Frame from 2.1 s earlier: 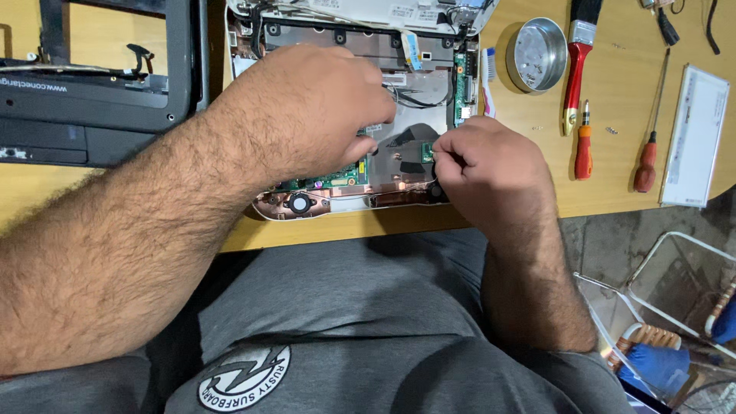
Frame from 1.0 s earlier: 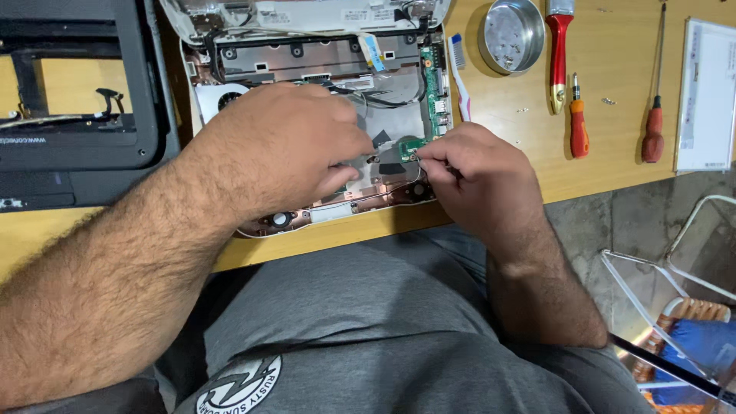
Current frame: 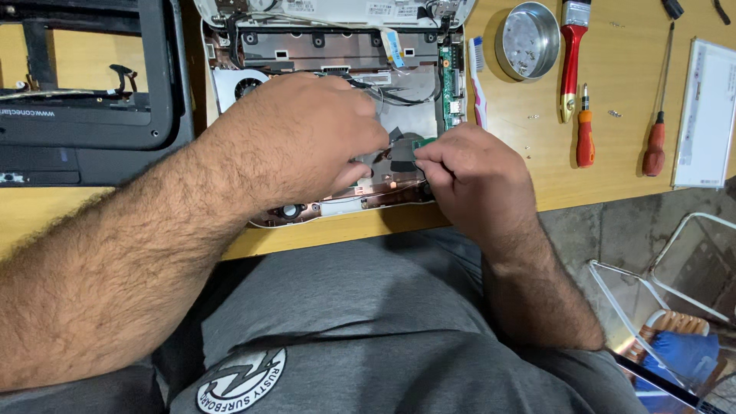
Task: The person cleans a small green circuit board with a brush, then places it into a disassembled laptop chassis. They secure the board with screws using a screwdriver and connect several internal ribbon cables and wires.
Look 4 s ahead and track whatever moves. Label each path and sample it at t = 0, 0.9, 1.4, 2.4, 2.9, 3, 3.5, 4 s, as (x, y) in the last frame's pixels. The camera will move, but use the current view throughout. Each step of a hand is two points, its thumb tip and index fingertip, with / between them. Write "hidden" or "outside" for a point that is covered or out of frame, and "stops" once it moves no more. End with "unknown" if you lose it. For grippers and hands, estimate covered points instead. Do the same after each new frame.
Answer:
thin speaker wire with connector: (397, 190) (396, 187) (396, 190) (417, 189) (413, 188) (411, 187) (412, 187) (401, 186)
left hand: (358, 177)/(363, 153) (356, 177)/(357, 152) (354, 178)/(359, 153) (381, 218)/(396, 188) (383, 196)/(388, 200) (376, 198)/(376, 198) (368, 203)/(388, 208) (364, 198)/(364, 197)
right hand: (423, 155)/(421, 154) (430, 165)/(422, 167) (430, 158)/(421, 161) (449, 179)/(443, 176) (438, 182)/(439, 179) (432, 183)/(435, 178) (431, 175)/(426, 179) (429, 180)/(414, 193)

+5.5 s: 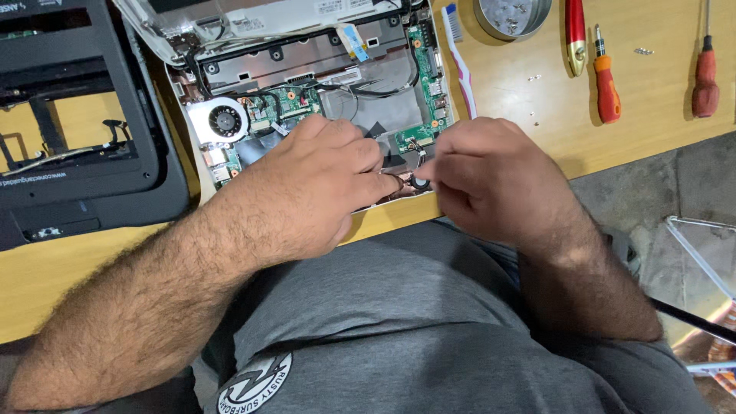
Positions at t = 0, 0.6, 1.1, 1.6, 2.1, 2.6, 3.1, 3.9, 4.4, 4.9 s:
thin speaker wire with connector: (406, 175) (409, 177) (409, 174) (409, 175) (409, 175) (409, 175) (405, 179) (391, 183) stops
left hand: (347, 201)/(388, 187) (345, 195)/(394, 188) (369, 203)/(384, 184) (366, 206)/(382, 186) (364, 201)/(382, 186) (372, 196)/(385, 188) (375, 201)/(375, 184) (294, 139)/(288, 141) outside (63, 164)/(56, 145)
right hand: (442, 169)/(428, 175) (427, 169)/(427, 178) (424, 161)/(422, 169) (432, 164)/(420, 170) (435, 168)/(418, 175) (432, 172)/(423, 167) (443, 144)/(434, 150) (489, 179)/(485, 185) (452, 178)/(453, 192) (455, 176)/(452, 187)

